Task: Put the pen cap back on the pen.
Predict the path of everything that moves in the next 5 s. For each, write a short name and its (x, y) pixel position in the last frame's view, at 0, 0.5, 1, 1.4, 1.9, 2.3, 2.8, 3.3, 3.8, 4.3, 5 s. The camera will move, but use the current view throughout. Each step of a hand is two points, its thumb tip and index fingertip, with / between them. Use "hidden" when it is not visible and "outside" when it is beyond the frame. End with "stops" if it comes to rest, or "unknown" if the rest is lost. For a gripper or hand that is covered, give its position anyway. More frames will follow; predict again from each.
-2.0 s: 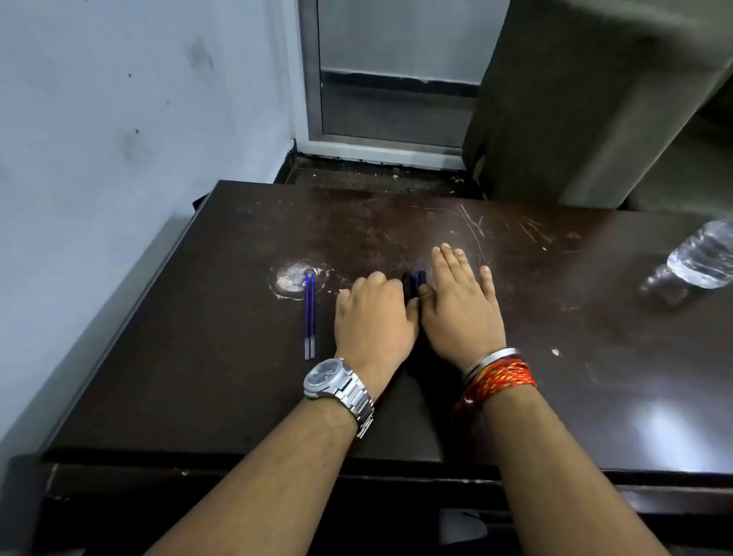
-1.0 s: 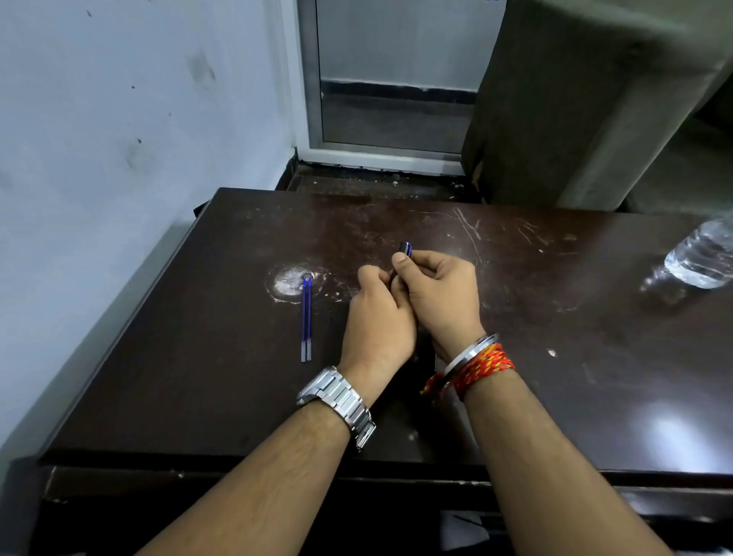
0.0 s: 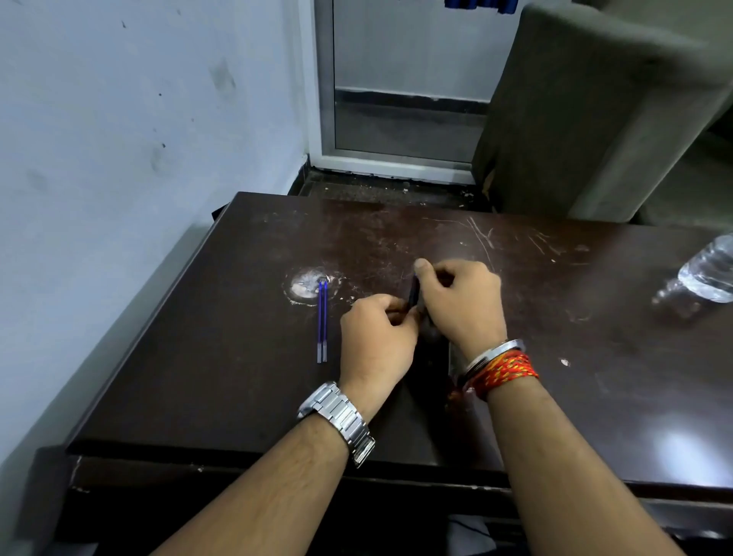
black pen grip with blue tip: (415, 288) (414, 271) (414, 274) (416, 269) (414, 274) (415, 266) (415, 263) (413, 266) (417, 263) (414, 264) (471, 235)
right hand: (418, 258)/(426, 293) (403, 264)/(402, 278) (419, 267)/(426, 252) (404, 266)/(426, 256) (415, 259)/(422, 256) (406, 260)/(426, 252) (404, 264)/(424, 250) (407, 270)/(424, 252) (401, 260)/(427, 251) (402, 270)/(423, 254) (454, 241)/(469, 239)

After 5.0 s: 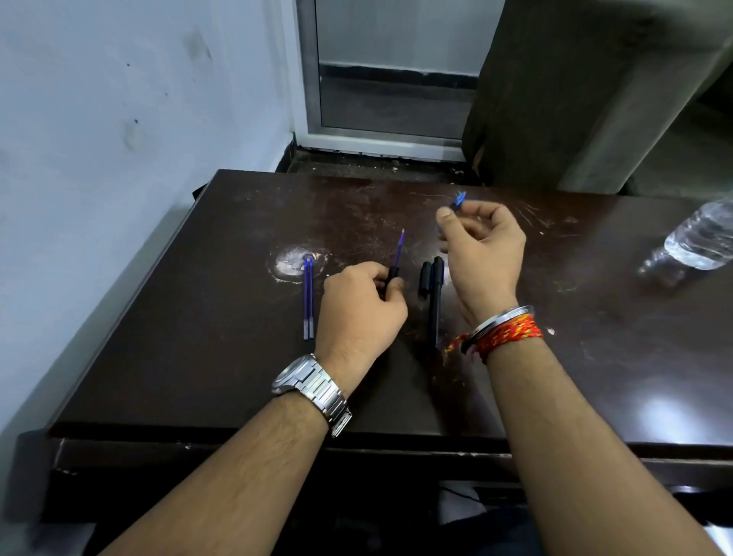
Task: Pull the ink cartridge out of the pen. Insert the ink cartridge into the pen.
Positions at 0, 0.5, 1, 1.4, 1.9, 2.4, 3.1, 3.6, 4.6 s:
black pen barrel: (392, 276) (384, 275) (387, 277) (361, 268) (362, 275) (364, 280) (298, 268) (303, 262) (307, 259)
black pen grip with blue tip: (457, 204) (417, 274) (416, 282) (414, 289) stops
blue ink cartridge: (399, 250) (389, 249) (395, 243) (400, 247) (401, 287) (411, 309) (412, 322) stops
blue ink cartridge: (312, 296) (312, 296) (312, 296) (312, 296) (312, 296) (312, 296) (312, 296) (312, 296) (296, 277)
left hand: (399, 276)/(400, 278) (391, 273)/(391, 277) (391, 278)/(393, 283) (380, 268)/(376, 277) (385, 270)/(377, 290) (381, 281)/(377, 292) (298, 282)/(291, 289) (303, 282)/(297, 289) (319, 262)/(310, 285)
right hand: (441, 212)/(456, 210) (407, 280)/(419, 282) (387, 252)/(389, 271) (404, 231)/(399, 248) (398, 262)/(408, 279) (398, 278)/(423, 281) (389, 273)/(398, 283) (359, 278)/(365, 289) (335, 267)/(329, 288)

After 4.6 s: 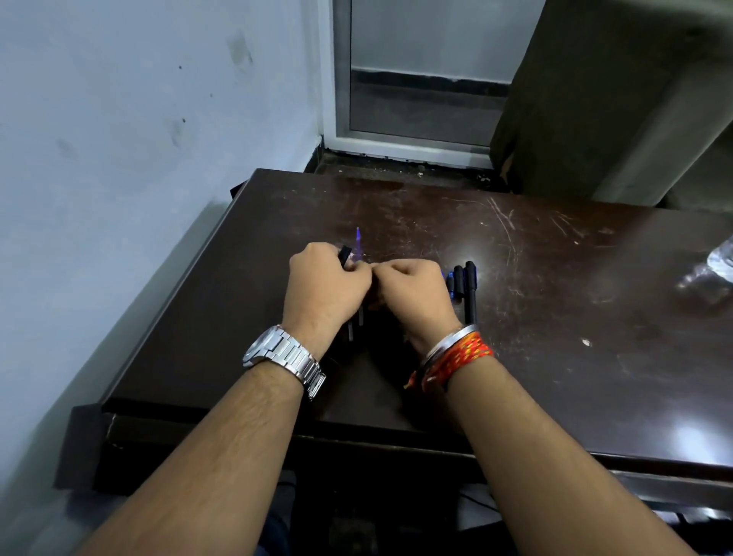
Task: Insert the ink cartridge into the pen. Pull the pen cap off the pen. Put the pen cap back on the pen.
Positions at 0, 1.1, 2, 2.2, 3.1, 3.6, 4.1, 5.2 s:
black pen barrel: (345, 257) (384, 263) (397, 290) (398, 291) (408, 280) (397, 270) stops
black pen grip with blue tip: (450, 285) hidden (446, 275) (447, 277) (443, 205) (406, 230) (406, 231) (412, 230)
blue ink cartridge: (359, 269) (410, 232) (419, 238) (421, 240) (431, 250) hidden hidden hidden
left hand: (355, 260)/(347, 282) (399, 259)/(403, 276) (416, 274)/(411, 276) (418, 276)/(413, 277) (420, 289)/(426, 283) (416, 266)/(416, 265) (416, 272)/(411, 265) (423, 269)/(414, 258)
right hand: (371, 266)/(364, 286) (418, 197)/(417, 250) (447, 278)/(461, 276) (447, 279)/(460, 275) (445, 208)/(435, 211) (410, 232)/(400, 249) (398, 236)/(421, 227) (397, 239)/(403, 232)

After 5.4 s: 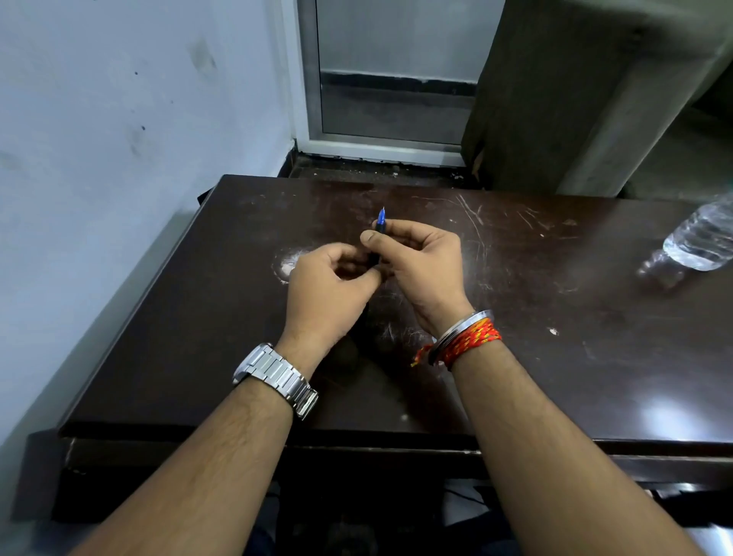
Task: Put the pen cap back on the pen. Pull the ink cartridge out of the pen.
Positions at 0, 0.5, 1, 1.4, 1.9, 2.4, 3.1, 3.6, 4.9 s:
black pen barrel: (371, 267) (370, 267) (369, 264) (371, 265) (367, 294) (375, 296) (382, 288) (373, 274) (303, 300)
black pen cap with blue clip: hidden hidden hidden hidden hidden (437, 256) (411, 210) (391, 230) (307, 271)
black pen grip with blue tip: (379, 229) (378, 230) (376, 230) (382, 233) (377, 241) (385, 247) (397, 251) hidden hidden
left hand: (386, 264)/(378, 257) (383, 265)/(381, 264) (379, 263)/(381, 266) (379, 265)/(379, 262) (380, 269)/(372, 263) (387, 277)/(381, 274) (394, 281)/(393, 278) (387, 271)/(388, 281) (319, 296)/(304, 296)
right hand: (363, 237)/(369, 231) (363, 239)/(366, 234) (363, 241)/(366, 236) (366, 242)/(373, 240) (424, 255)/(429, 265) (436, 258)/(440, 260) (412, 211)/(413, 205) (381, 225)/(377, 204) (428, 270)/(423, 279)

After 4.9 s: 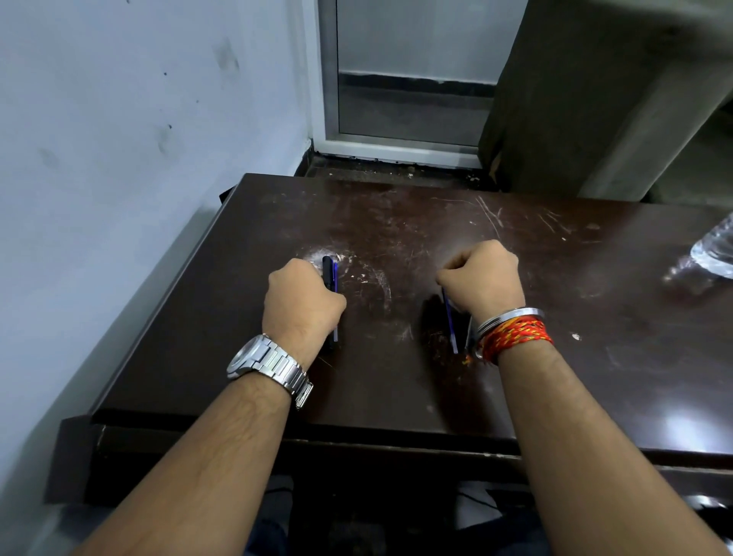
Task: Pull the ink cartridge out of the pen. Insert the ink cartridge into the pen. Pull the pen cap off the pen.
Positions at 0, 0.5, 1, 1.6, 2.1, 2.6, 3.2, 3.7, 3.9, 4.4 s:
black pen barrel: (470, 332) (470, 278) (395, 276) (392, 266) (379, 276) (406, 294) (406, 283) (407, 286) (405, 284) (406, 280)
black pen cap with blue clip: hidden (470, 263) (404, 224) (411, 213) (453, 243) hidden hidden hidden hidden hidden
black pen grip with blue tip: hidden hidden hidden hidden (386, 241) (412, 254) (411, 248) (414, 253) (412, 250) (412, 246)
left hand: (339, 295)/(325, 294) (361, 269)/(334, 265) (403, 281)/(395, 289) (404, 243)/(412, 269) (389, 262)/(393, 287) (421, 278)/(414, 284) (415, 281)/(414, 292) (416, 283)/(416, 293) (411, 282)/(411, 296) (414, 282)/(416, 291)
right hand: (448, 271)/(444, 280) (466, 272)/(475, 278) (389, 234)/(392, 244) (400, 222)/(393, 238) (440, 248)/(449, 259) (447, 240)/(465, 268) (397, 237)/(397, 255) (406, 246)/(411, 229) (395, 251)/(414, 236) (398, 245)/(422, 231)

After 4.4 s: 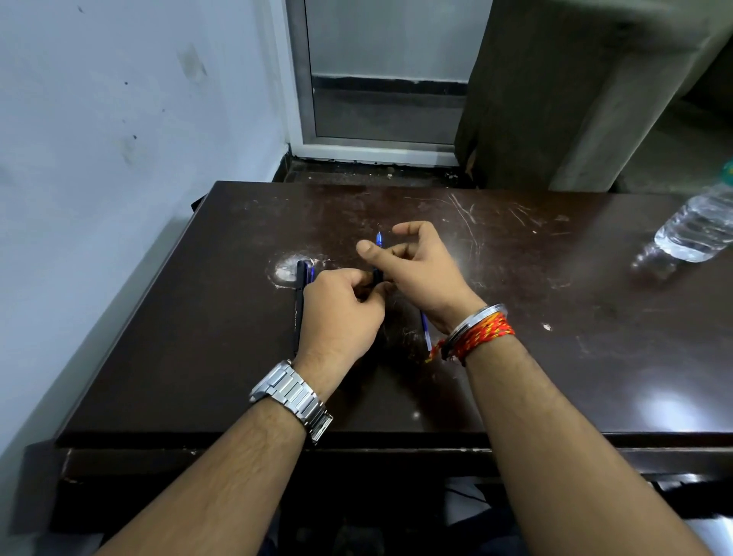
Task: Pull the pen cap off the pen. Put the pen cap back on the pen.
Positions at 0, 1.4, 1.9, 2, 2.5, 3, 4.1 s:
black pen barrel: (377, 281) (359, 282) (364, 284) (367, 285) (373, 291) (360, 288) (311, 279)
black pen grip with blue tip: (379, 246) (378, 278) (382, 291) stops
blue ink cartridge: hidden (359, 256) (365, 258) (369, 257) (394, 239) (407, 298) hidden
left hand: (385, 282)/(388, 291) (367, 281)/(368, 294) (373, 284)/(374, 294) (377, 286)/(377, 290) (380, 291)/(381, 293) (369, 285)/(369, 297) (313, 294)/(304, 298)
right hand: (366, 246)/(392, 231) (372, 283)/(379, 283) (386, 252)/(387, 272) (380, 236)/(378, 265) (396, 221)/(393, 231) (391, 273)/(407, 284) (367, 265)/(374, 270)

